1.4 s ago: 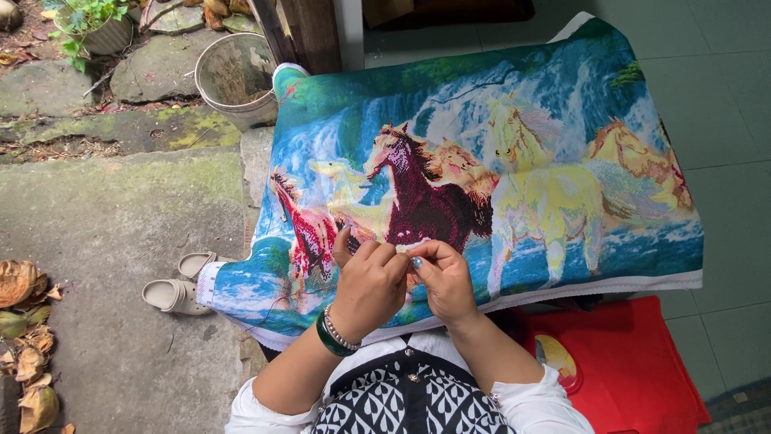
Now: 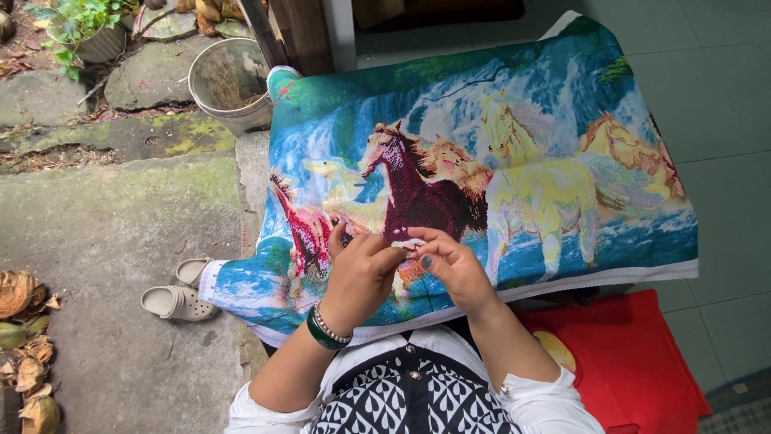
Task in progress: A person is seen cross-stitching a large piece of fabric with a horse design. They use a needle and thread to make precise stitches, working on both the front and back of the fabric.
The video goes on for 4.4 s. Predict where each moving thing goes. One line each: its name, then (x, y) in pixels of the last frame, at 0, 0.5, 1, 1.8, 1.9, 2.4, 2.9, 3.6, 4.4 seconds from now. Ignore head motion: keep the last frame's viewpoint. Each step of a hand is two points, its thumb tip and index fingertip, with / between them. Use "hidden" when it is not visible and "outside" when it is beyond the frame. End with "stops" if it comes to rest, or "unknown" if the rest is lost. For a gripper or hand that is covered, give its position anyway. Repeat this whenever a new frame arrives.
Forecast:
dark red embroidery thread with needle: (412, 256) (415, 251) (459, 239) (388, 251) (387, 247) (379, 272) (440, 244) (437, 238) (470, 264)
left hand: (396, 256)/(401, 259) (390, 265)/(397, 268) (385, 274)/(390, 280) (387, 241)/(388, 241) (383, 242)/(386, 241) (338, 206)/(339, 206) (311, 153)/(308, 153) (423, 225)/(435, 222) (415, 269)/(422, 285)
right hand: (420, 255)/(413, 259) (446, 229)/(445, 232) (509, 195)/(508, 197) (384, 266)/(377, 256) (386, 257)/(380, 257) (423, 292)/(413, 293) (573, 287)/(559, 271) (436, 225)/(438, 211) (534, 209)/(537, 209)

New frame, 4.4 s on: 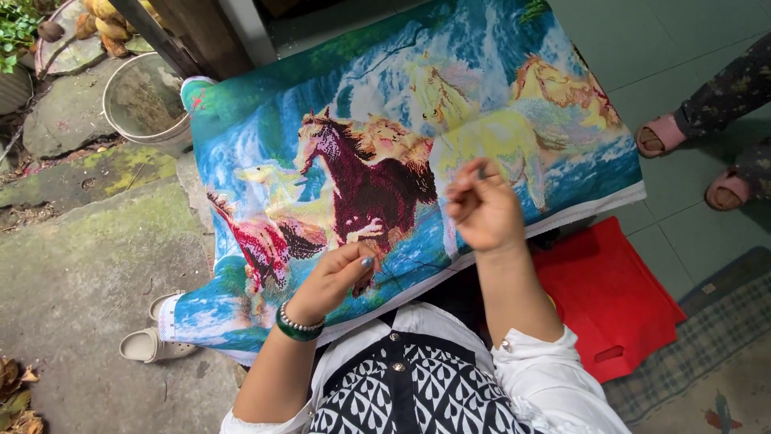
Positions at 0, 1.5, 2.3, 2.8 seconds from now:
dark red embroidery thread with needle: (416, 241) (460, 179) (442, 176) (442, 176)
left hand: (367, 258)/(378, 273) (222, 325)/(251, 255) (266, 284)/(311, 222) (307, 274)/(335, 222)
right hand: (473, 170)/(475, 169) (480, 127)/(489, 115) (368, 317)/(370, 324) (349, 265)/(348, 265)

